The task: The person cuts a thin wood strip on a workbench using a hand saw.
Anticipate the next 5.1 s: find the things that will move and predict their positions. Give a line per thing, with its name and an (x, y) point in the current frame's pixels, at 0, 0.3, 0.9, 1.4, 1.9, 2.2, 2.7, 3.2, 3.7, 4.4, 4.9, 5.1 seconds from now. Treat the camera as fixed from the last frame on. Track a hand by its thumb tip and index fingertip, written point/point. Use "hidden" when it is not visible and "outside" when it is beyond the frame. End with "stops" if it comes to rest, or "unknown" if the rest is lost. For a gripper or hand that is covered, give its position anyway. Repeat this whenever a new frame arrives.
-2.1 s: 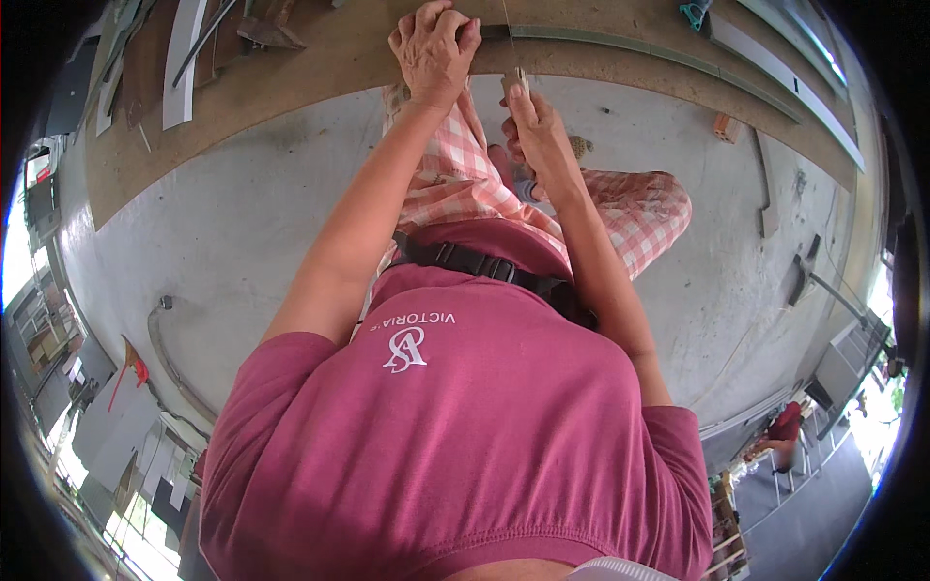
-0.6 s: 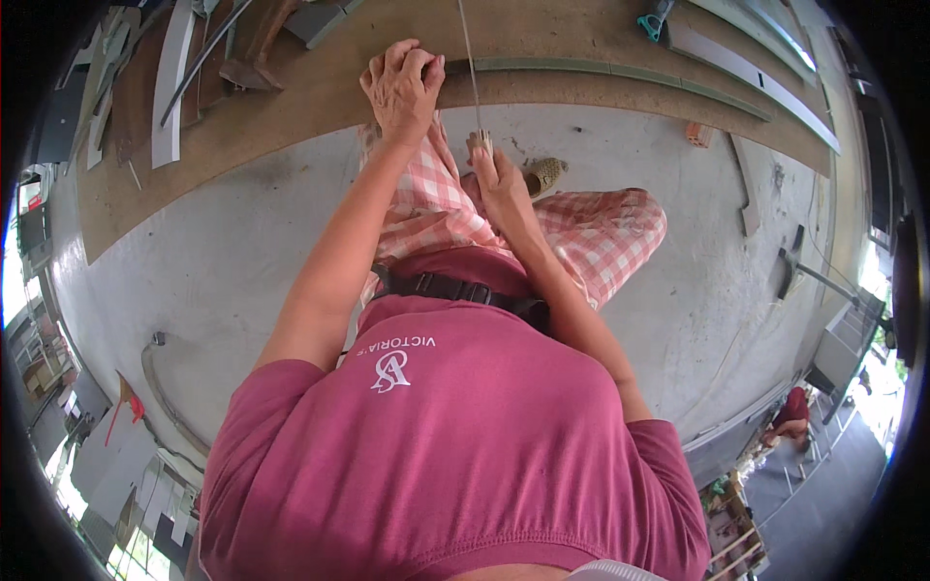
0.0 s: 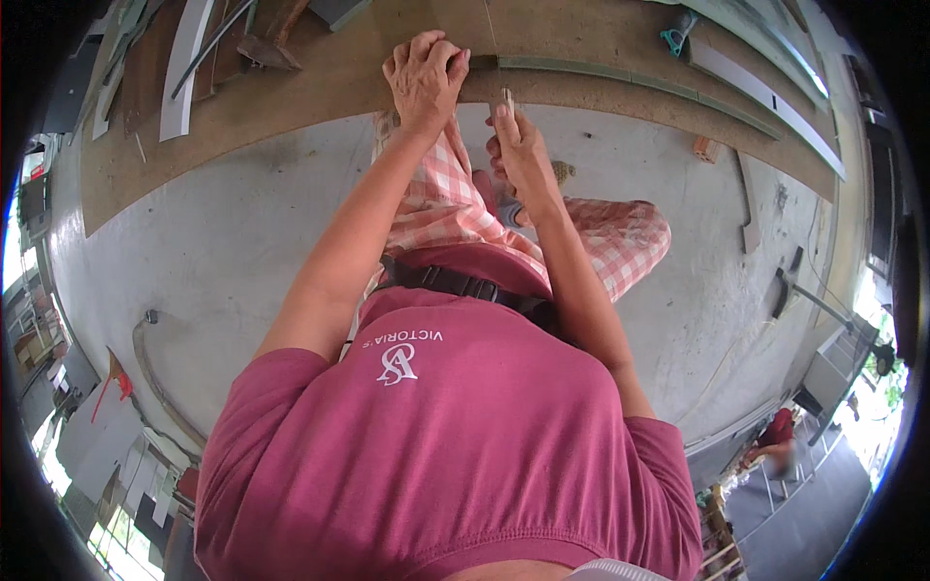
hand saw with thin blade and wooden handle: (503, 81) (499, 97) (504, 99) (520, 83) (621, 159) (605, 163) (560, 135) (545, 138) (537, 142) (537, 120) (532, 153) (535, 111)
long thin grey-green wood strip: (571, 67) (566, 67) (570, 70) (563, 67) (577, 68) (581, 67) (538, 48) (533, 47) (540, 49) stops
left hand: (467, 57)/(455, 54) (464, 57)/(452, 55) (469, 59)/(457, 56) (451, 51)/(443, 45) (520, 84)/(513, 55) (517, 70)/(514, 50) (452, 60)/(441, 33) (506, 41)/(501, 31) (518, 47)/(499, 37) stops
right hand: (501, 116)/(491, 133) (500, 131)/(493, 147) (499, 143)/(496, 156) (522, 124)/(509, 142) (607, 201)/(588, 213) (594, 203)/(572, 211) (563, 192)/(545, 209) (554, 192)/(539, 206) (536, 202)/(526, 206) (528, 184)/(526, 184) (518, 213)/(528, 199) (536, 155)/(522, 174)

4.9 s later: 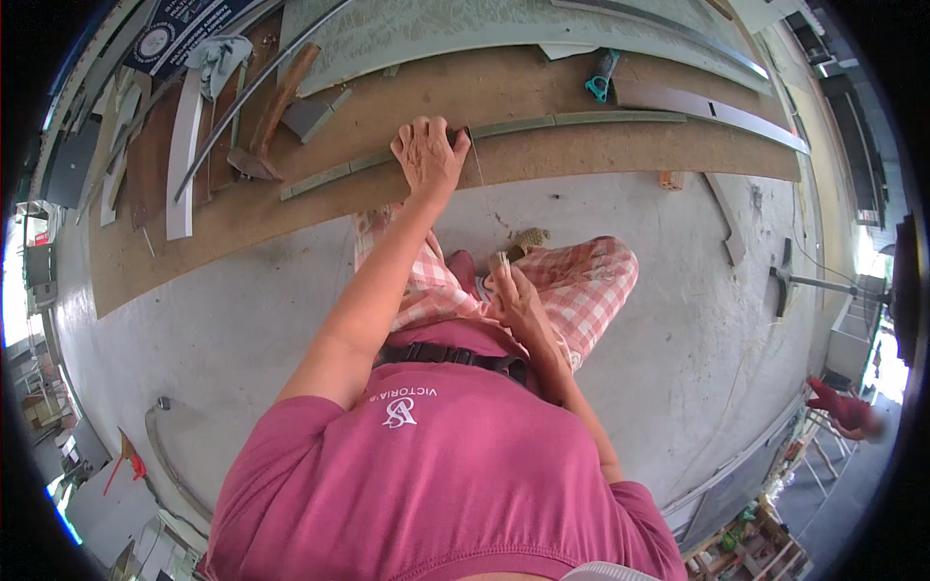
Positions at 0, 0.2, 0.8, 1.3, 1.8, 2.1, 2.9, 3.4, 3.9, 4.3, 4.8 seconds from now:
hand saw with thin blade and wooden handle: (491, 225) (485, 187) (489, 217) (487, 213) (487, 191) (489, 211) (488, 206) (481, 207) (487, 195) (488, 191) (501, 207)
right hand: (488, 282)/(495, 267) (492, 227)/(486, 246) (493, 258)/(491, 263) (495, 250)/(490, 267) (495, 230)/(488, 247) (494, 245)/(488, 260) (495, 244)/(488, 262) (488, 249)/(485, 266) (493, 234)/(485, 253) (490, 244)/(489, 249) (520, 253)/(500, 274)

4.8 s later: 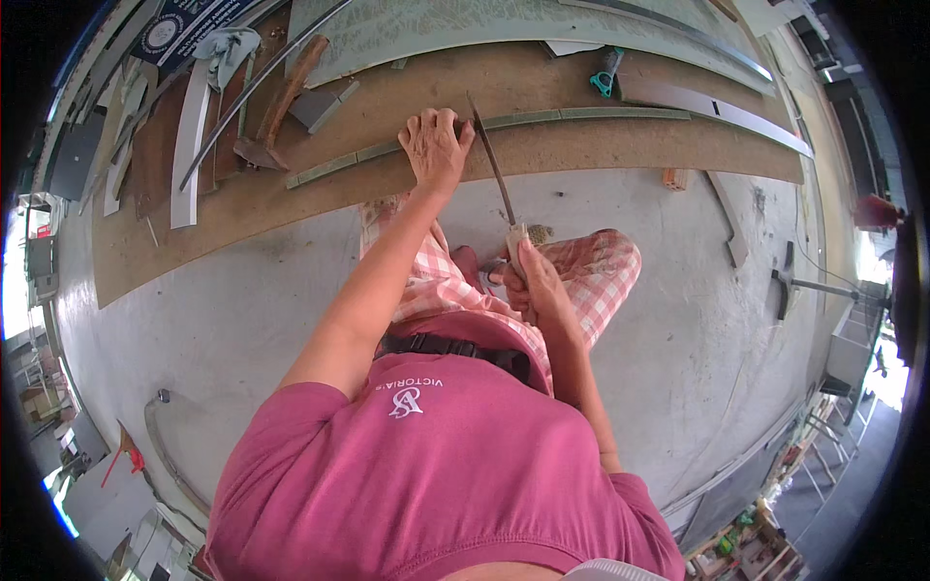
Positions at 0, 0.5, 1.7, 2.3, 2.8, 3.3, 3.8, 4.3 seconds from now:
hand saw with thin blade and wooden handle: (504, 196) (462, 189) (533, 195) (531, 180) (529, 194) (619, 207) (605, 195) (547, 202)
long thin grey-green wood strip: (488, 123) (462, 123) (450, 123) (455, 124) (452, 126) (453, 121) (371, 132) (364, 148)
left hand: (467, 128)/(454, 118) (423, 140)/(425, 121) (498, 107)/(491, 103) (502, 110)/(496, 106) (501, 113)/(496, 111) (456, 133)/(450, 116) (369, 143)/(368, 125) (356, 157)/(348, 135)
right hand: (522, 241)/(503, 262) (490, 234)/(466, 259) (545, 226)/(530, 246) (528, 230)/(527, 228) (539, 228)/(522, 245) (617, 257)/(596, 271) (607, 245)/(586, 258) (557, 249)/(540, 267)

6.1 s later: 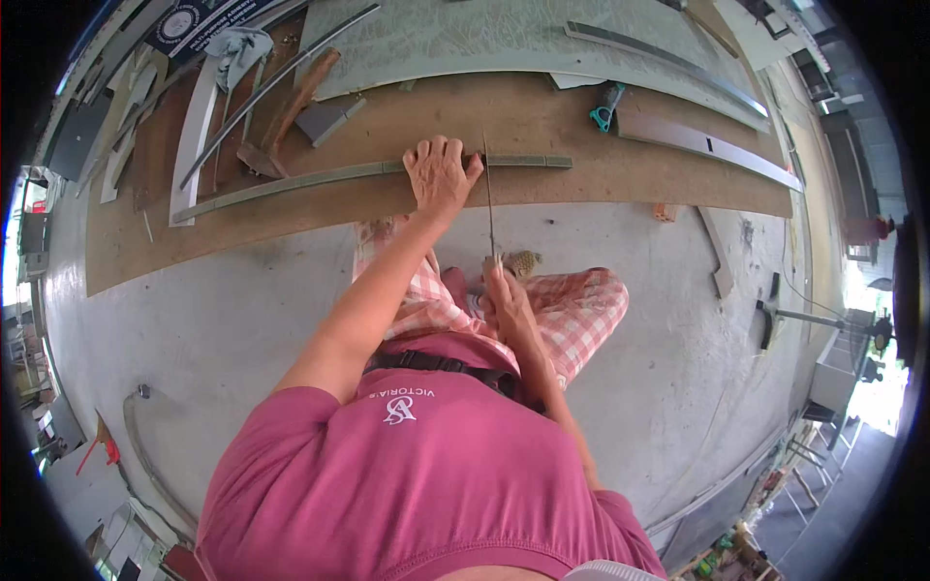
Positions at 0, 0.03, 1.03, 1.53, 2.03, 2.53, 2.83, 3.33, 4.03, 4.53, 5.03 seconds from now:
hand saw with thin blade and wooden handle: (491, 229) (492, 231) (556, 223) (553, 232) (545, 230) (546, 234) (549, 213) (565, 152) (588, 216) (697, 286) (640, 272)
long thin grey-green wood strip: (371, 168) (371, 165) (368, 168) (367, 167) (362, 172) (359, 174) (359, 171) (352, 172) (374, 153) (520, 31) outside
left hand: (472, 154)/(455, 150) (473, 153)/(457, 149) (476, 151)/(460, 151) (475, 151)/(458, 151) (472, 154)/(455, 154) (473, 155)/(457, 156) (477, 153)/(461, 154) (485, 158)/(462, 148) (385, 164)/(373, 142) (567, 65)/(564, 45) (462, 3)/outside
right hand: (494, 266)/(483, 280) (496, 272)/(486, 287) (556, 268)/(536, 281) (558, 278)/(542, 295) (552, 274)/(537, 295) (548, 280)/(537, 289) (552, 254)/(539, 274) (568, 215)/(546, 226) (583, 279)/(567, 292) (660, 334)/(639, 325) (609, 341)/(587, 336)

